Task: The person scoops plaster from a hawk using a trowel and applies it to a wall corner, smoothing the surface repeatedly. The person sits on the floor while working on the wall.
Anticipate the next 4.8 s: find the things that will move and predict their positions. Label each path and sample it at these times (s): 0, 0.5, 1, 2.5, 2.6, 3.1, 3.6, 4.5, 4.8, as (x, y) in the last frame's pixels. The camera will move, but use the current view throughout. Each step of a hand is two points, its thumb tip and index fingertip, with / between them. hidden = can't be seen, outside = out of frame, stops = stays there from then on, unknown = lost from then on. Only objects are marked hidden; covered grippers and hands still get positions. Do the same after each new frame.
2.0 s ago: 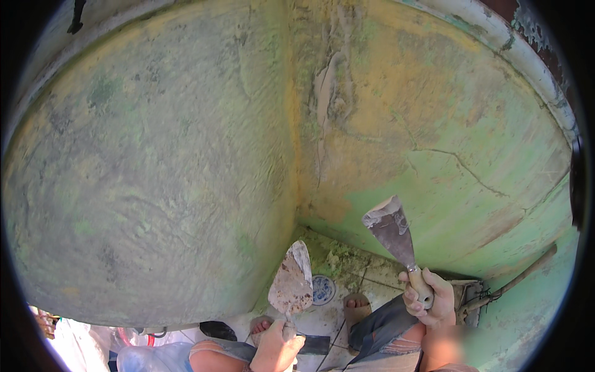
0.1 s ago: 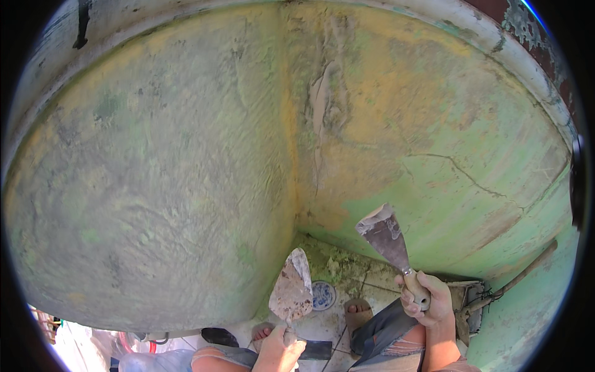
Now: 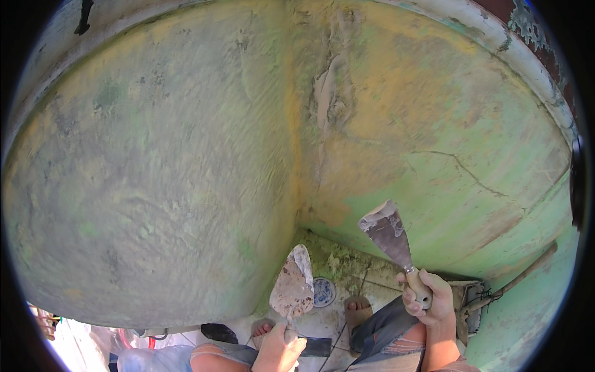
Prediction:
putty knife with pale handle: (396, 249) (406, 222) (358, 205) (353, 198) (352, 194) (352, 196) (333, 225) (347, 202) (351, 189)
left hand: (302, 340)/(291, 331) (306, 341)/(289, 334) (305, 349)/(293, 341) (295, 350)/(283, 336) (295, 350)/(283, 336) (293, 352)/(283, 338) (295, 350)/(286, 337) (292, 356)/(283, 344) (294, 356)/(284, 344)
right hand: (426, 269)/(402, 278) (427, 240)/(406, 246) (377, 221)/(376, 207) (371, 214)/(370, 202) (370, 210)/(369, 197) (368, 214)/(370, 202) (337, 236)/(324, 235) (354, 225)/(357, 205) (375, 211)/(360, 189)

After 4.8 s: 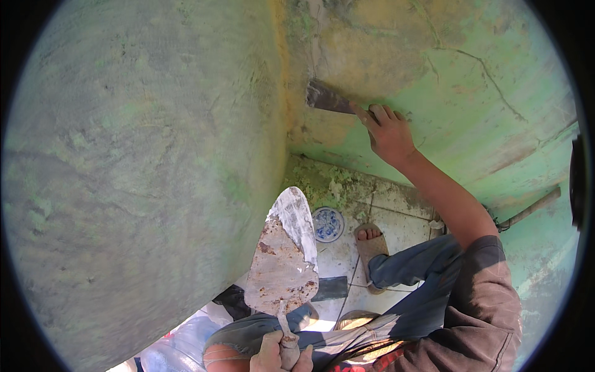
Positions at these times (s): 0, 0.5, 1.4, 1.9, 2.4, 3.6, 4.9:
rusty pointed trowel: (284, 260) (278, 262) (279, 261) (268, 259) (281, 257) (283, 259) (275, 261)
putty knife with pale handle: (340, 103) (349, 101) (356, 115) (362, 106) (360, 163) (351, 108) (311, 104)
left hand: (306, 347)/(291, 335) (303, 346)/(292, 339) (304, 352)/(289, 336) (293, 347)/(280, 334) (304, 345)/(289, 331) (301, 347)/(286, 330) (304, 352)/(291, 340)
right hand: (375, 130)/(354, 102) (384, 125)/(364, 97) (386, 152)/(370, 117) (398, 135)/(377, 106) (384, 179)/(364, 183) (385, 139)/(366, 114) (279, 128)/(301, 117)

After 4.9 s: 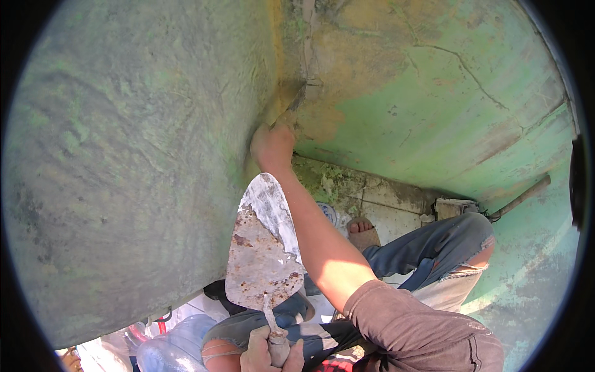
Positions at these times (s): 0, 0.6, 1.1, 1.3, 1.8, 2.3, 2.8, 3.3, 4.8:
rusty pointed trowel: (264, 253) (264, 253) (263, 256) (266, 255) (262, 259) (258, 265) (257, 265) (253, 267) (248, 255)
putty knife with pale handle: (294, 104) (286, 101) (293, 103) (309, 107) (302, 110) (296, 117) (277, 120) (276, 130) (325, 195)
left hand: (296, 340)/(282, 328) (297, 341)/(285, 331) (295, 342)/(283, 331) (296, 343)/(283, 332) (293, 344)/(284, 337) (290, 350)/(281, 342) (290, 348)/(279, 340) (290, 351)/(279, 341) (272, 324)/(259, 312)
right hand: (263, 128)/(285, 117) (261, 125)/(284, 113) (266, 127)/(294, 114) (281, 125)/(307, 112) (273, 130)/(297, 116) (266, 137)/(289, 123) (255, 145)/(275, 128) (261, 154)/(273, 138) (353, 209)/(328, 199)

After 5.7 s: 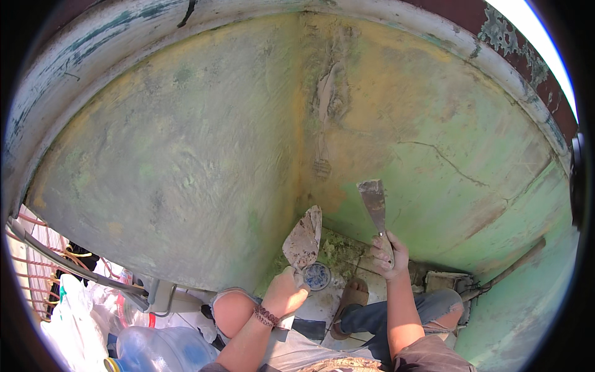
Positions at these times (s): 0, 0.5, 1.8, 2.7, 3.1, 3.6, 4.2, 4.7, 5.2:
putty knife with pale handle: (377, 218) (401, 191) (395, 103) (395, 123) (366, 128) (355, 105) (355, 120) (348, 113) (344, 105)
left hand: (306, 287)/(294, 276) (308, 298)/(297, 289) (312, 284)/(301, 279) (308, 286)/(299, 279) stops
right hand: (391, 232)/(379, 228) (410, 209)/(399, 202) (394, 122)/(399, 104) (390, 142)/(399, 127) (369, 153)/(375, 131) (366, 132)/(362, 109) (351, 147)/(360, 123) (336, 138)/(351, 117) (334, 125)/(349, 107)

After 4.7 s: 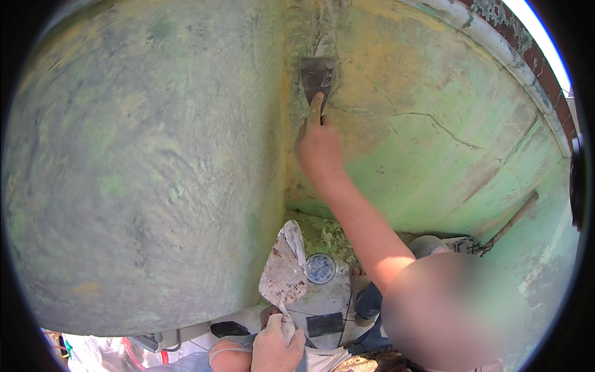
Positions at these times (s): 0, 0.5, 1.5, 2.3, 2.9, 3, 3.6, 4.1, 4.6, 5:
putty knife with pale handle: (317, 93) (310, 83) (321, 100) (319, 85) (316, 136) (308, 128) (308, 120) (318, 118) (333, 116) (335, 120)
right hand: (304, 128)/(321, 98) (299, 114)/(317, 85) (329, 144)/(328, 105) (313, 128)/(327, 87) (304, 166)/(317, 134) (304, 162)/(313, 129) (327, 148)/(313, 119) (339, 145)/(323, 116) (360, 150)/(341, 118) (363, 154)/(344, 121)

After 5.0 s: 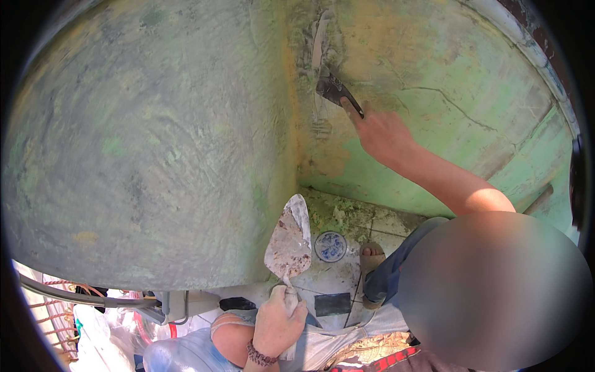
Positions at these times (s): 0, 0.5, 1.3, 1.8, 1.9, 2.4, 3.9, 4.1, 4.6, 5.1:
putty knife with pale handle: (340, 96) (375, 143) (371, 162) (379, 180) (377, 181) (385, 196) (377, 204) (378, 203) (380, 195) (378, 181)
right hand: (370, 129)/(350, 97) (390, 157)/(380, 145) (392, 168)/(377, 170) (397, 188)/(383, 184) (395, 188)/(382, 185) (401, 203)/(389, 195) (395, 211)/(381, 205) (395, 210)/(381, 205) (397, 206)/(387, 201) (394, 196)/(384, 187)

